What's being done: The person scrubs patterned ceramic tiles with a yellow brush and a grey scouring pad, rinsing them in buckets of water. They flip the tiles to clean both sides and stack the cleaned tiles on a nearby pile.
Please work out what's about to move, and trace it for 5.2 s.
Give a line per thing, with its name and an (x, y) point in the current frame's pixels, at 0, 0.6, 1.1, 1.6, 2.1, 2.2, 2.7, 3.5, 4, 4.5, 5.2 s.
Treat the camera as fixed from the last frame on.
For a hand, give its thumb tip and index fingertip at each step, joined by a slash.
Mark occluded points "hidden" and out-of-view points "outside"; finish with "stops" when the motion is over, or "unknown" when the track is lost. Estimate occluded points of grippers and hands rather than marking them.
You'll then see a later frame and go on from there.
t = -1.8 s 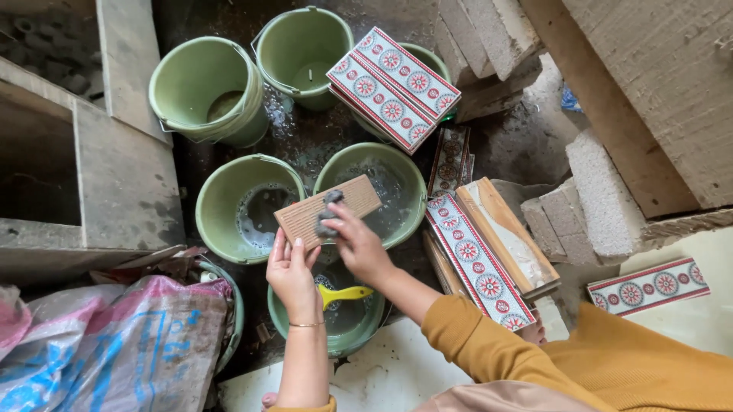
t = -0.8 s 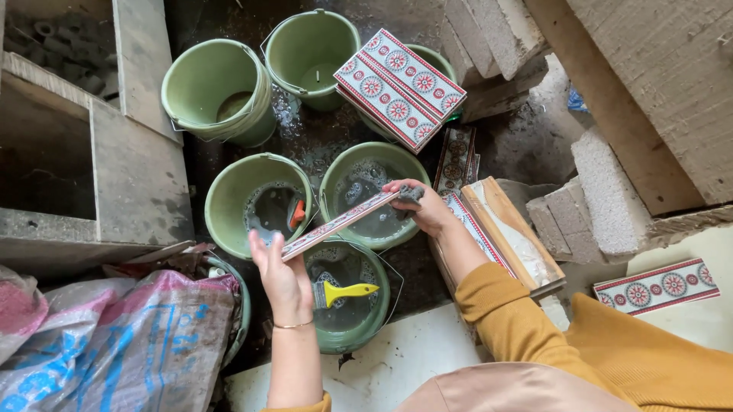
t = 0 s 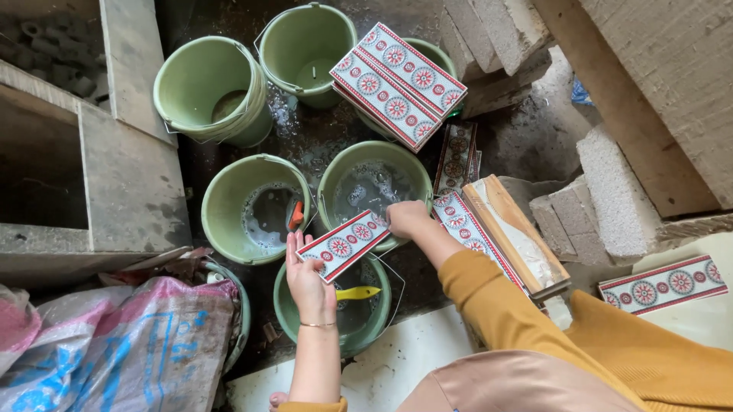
red and white patterned tile: (344, 245) (343, 235) (348, 235) (340, 236) (345, 222) (340, 227) (345, 232) (333, 222) (350, 223) (338, 206) (364, 196)
grey scouring pad: (391, 214) (372, 202) (317, 243) (365, 200) (406, 179) (393, 187) (339, 200) (366, 209) (389, 174) (368, 220) (350, 288)
left hand: (325, 267)/(288, 237) (324, 251)/(293, 222) (307, 246)/(296, 230) (325, 250)/(293, 216) (317, 251)/(303, 225) (313, 247)/(302, 223) (328, 252)/(304, 222) (316, 249)/(290, 230) (329, 253)/(314, 230) (317, 249)/(298, 227) (316, 238)/(308, 211)
right hand: (388, 228)/(390, 225) (367, 196)/(367, 195) (321, 259)/(306, 242) (368, 209)/(362, 193) (392, 174)/(401, 178) (382, 187)/(395, 189) (343, 208)/(340, 196) (350, 207)/(360, 208) (384, 179)/(391, 166) (357, 203)/(357, 207) (418, 149)/(445, 121)

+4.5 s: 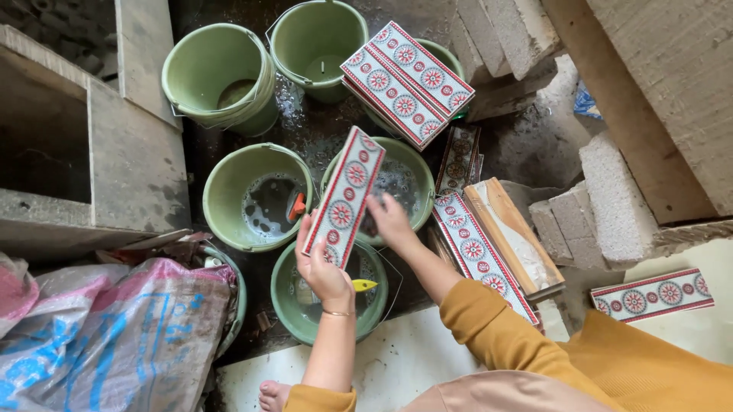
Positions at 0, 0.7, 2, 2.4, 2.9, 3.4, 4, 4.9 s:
red and white patterned tile: (345, 198) (369, 191) (341, 204) (351, 199) (377, 194) (384, 192) (400, 195) (387, 193)
grey scouring pad: (372, 214) (350, 281) hidden hidden hidden hidden hidden hidden
left hand: (321, 239)/(304, 216) (320, 229)/(313, 202) (332, 196)/(335, 197) (344, 197)/(351, 192) (387, 194)/(387, 175) (389, 178)/(385, 164) (354, 206)/(354, 210) (397, 179)/(377, 175)
right hand: (363, 197)/(361, 201) (428, 146)/(455, 121) (395, 179)/(397, 179) (353, 227)/(338, 177) (381, 214)/(380, 160) (406, 208)/(405, 143) (421, 208)/(434, 158) (420, 209)/(419, 152)

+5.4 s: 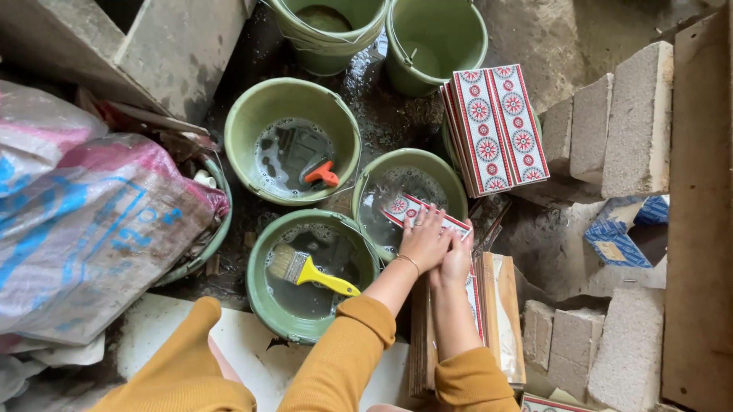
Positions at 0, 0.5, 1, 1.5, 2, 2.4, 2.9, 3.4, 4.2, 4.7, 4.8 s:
red and white patterned tile: (426, 220) (468, 232) (453, 177) (429, 171) (451, 184) (449, 197) (432, 180) (438, 158) (543, 191) (506, 183) (499, 181)
left hand: (449, 221)/(435, 200) (420, 193)/(399, 178) (471, 121)/(445, 139) (430, 151)/(421, 149) (445, 150)/(432, 156) (439, 152)/(427, 166) (424, 132)/(411, 138) (462, 115)/(451, 117) (540, 197)/(559, 167) (462, 174)/(483, 159) (456, 170)/(474, 155)
right hand: (455, 233)/(468, 221) (534, 250)/(536, 234) (474, 221)/(475, 210) (439, 204)/(427, 198) (453, 170)/(465, 139) (434, 165)/(455, 137) (423, 210)/(427, 210) (446, 201)/(453, 178) (608, 218)/(607, 213) (577, 206)/(580, 203) (572, 204)/(575, 202)

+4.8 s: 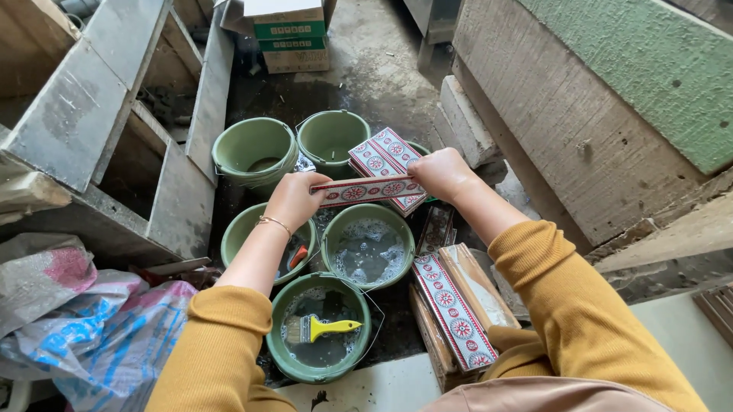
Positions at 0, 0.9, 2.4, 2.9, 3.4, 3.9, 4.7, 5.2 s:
red and white patterned tile: (366, 190) (367, 189) (405, 163) stops
red and white patterned tile: (451, 310) (451, 310) (451, 310) (451, 310) (453, 315) (448, 317) (332, 285) (286, 305)
left hand: (326, 194)/(331, 182) (327, 174)/(322, 153) (412, 230)/(405, 205) (431, 247)/(427, 222) (455, 322)/(431, 316) (446, 318)/(438, 315) (315, 293)/(315, 273) (256, 305)/(258, 295)
right hand: (418, 181)/(419, 179) (413, 180)/(408, 173) (410, 181)/(419, 157) (412, 196)/(412, 184) (455, 272)/(449, 257) (451, 273)/(446, 259) (334, 278)/(338, 267) (297, 286)/(287, 263)

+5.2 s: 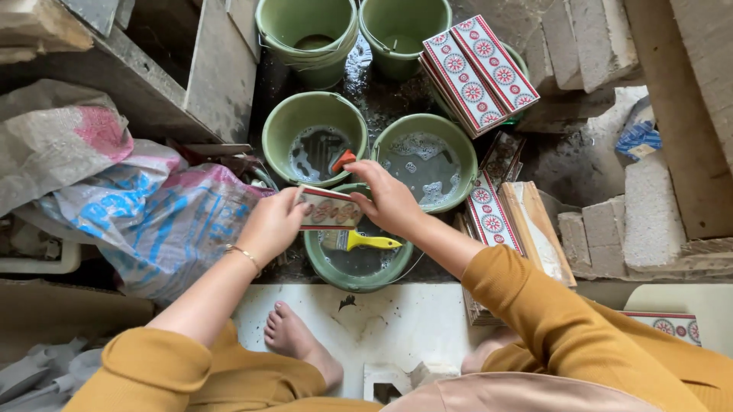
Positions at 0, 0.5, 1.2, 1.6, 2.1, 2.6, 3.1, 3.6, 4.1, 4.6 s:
red and white patterned tile: (331, 209) (278, 167) (279, 146) (287, 149) (293, 154) stops
orange-handled brush: (342, 161) (342, 161) (333, 161) (316, 140) (328, 147) (322, 150) (323, 144) (302, 147) (324, 149) (316, 151)
left hand: (307, 207)/(308, 196) (246, 167)/(249, 162) (278, 156)/(275, 154) (279, 164)/(280, 159) (285, 168)/(284, 165) (280, 164)/(278, 163) (281, 165)/(280, 163) (275, 159)/(277, 161) stops
right hand: (352, 195)/(346, 166) (374, 265)/(365, 244) (332, 167)/(330, 161) (343, 104)/(339, 111) (325, 150)/(325, 140) (309, 142)/(314, 139) (318, 143)/(321, 137) (292, 135)/(295, 133) (317, 150)/(321, 144) (302, 144)/(306, 143)

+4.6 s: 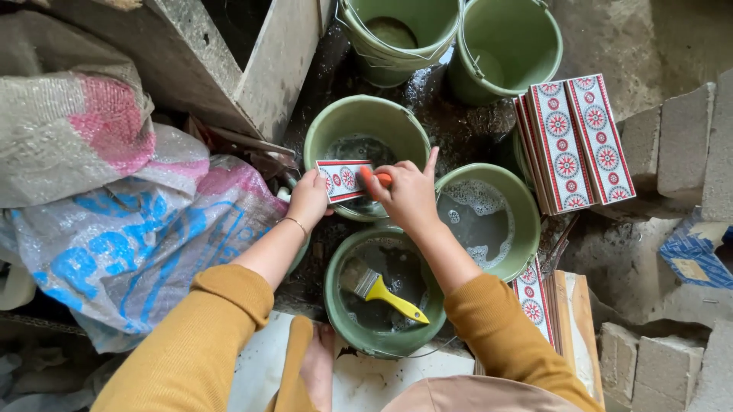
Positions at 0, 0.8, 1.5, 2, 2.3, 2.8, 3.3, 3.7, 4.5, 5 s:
red and white patterned tile: (347, 180) (341, 158) (366, 146) (366, 152) stops
orange-handled brush: (372, 179) (447, 171) (378, 191) (420, 169) (360, 182) (355, 169) (451, 136) (388, 148) (382, 144) (368, 172)
left hand: (325, 174)/(323, 172) (294, 193)/(292, 181) (335, 185)/(306, 162) (345, 211)/(341, 179) (357, 244)/(363, 221) (351, 238)/(357, 209) (349, 238)/(352, 205) (350, 240)/(352, 208) (348, 243)/(349, 211) (347, 245)/(349, 211)
right hand: (367, 178)/(371, 174) (485, 191)/(478, 180) (377, 208)/(377, 191) (461, 174)/(456, 165) (395, 180)/(393, 172) (389, 167)/(387, 160) (487, 148)/(484, 146) (415, 147)/(421, 147) (415, 154)/(418, 148) (400, 175)/(404, 169)

